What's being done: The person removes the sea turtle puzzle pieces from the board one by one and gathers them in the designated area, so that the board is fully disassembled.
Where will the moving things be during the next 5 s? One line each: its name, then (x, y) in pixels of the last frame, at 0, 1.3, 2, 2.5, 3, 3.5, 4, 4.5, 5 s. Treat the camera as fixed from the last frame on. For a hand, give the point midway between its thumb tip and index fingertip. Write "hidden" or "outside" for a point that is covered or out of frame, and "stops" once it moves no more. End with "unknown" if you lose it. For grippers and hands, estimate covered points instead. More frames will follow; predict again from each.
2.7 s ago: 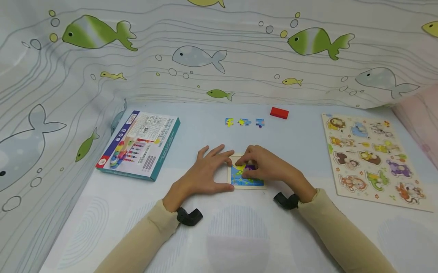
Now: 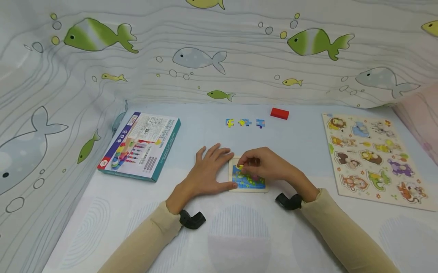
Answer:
blue and yellow jigsaw piece: (238, 171) (232, 138) (231, 139) (231, 137) stops
right hand: (237, 170) (229, 137) (228, 141) (227, 138) (228, 137) (227, 136) (231, 136) (244, 161) (247, 172)

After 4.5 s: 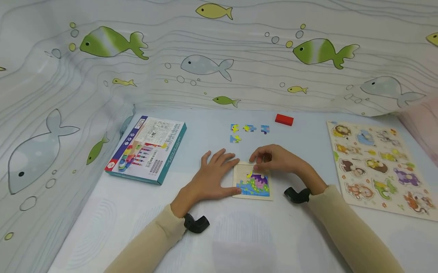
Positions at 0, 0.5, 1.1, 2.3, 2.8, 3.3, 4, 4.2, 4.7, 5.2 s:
left hand: (237, 175) (237, 176) (239, 180) (237, 187) (239, 195) stops
right hand: (249, 166) (252, 177) (249, 177) (250, 178) (249, 178) (249, 178) (248, 178) (247, 180) stops

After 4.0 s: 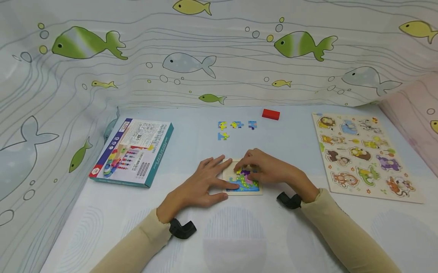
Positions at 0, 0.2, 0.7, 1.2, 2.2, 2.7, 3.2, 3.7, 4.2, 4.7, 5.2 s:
green, yellow and purple jigsaw piece: (242, 177) (242, 176) (241, 176) (242, 176) (242, 176) (243, 175) (243, 168) (246, 151) (241, 144) (239, 142) (237, 139)
right hand: (237, 175) (236, 177) (234, 179) (234, 178) (237, 178) (236, 175) (239, 167) (241, 150) (237, 145) (235, 142) (233, 140)

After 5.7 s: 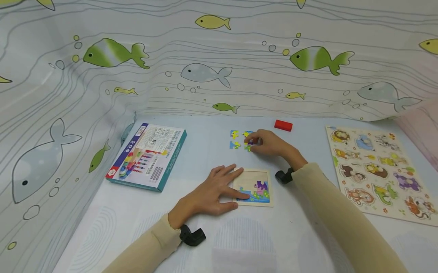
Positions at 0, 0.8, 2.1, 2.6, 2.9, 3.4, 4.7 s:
right hand: (244, 146) (259, 162) (256, 184) stops

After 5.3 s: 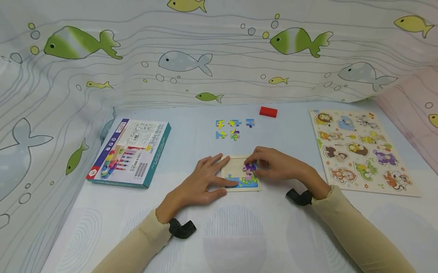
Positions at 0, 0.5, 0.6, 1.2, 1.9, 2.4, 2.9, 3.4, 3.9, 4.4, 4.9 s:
purple and blue jigsaw piece: (250, 168) (252, 162) (253, 160) (257, 149) (253, 141) (249, 137) (249, 135) stops
right hand: (246, 170) (248, 164) (249, 162) (253, 150) (250, 142) (248, 138) (248, 137) (248, 136) (253, 135) (245, 156) (236, 175)

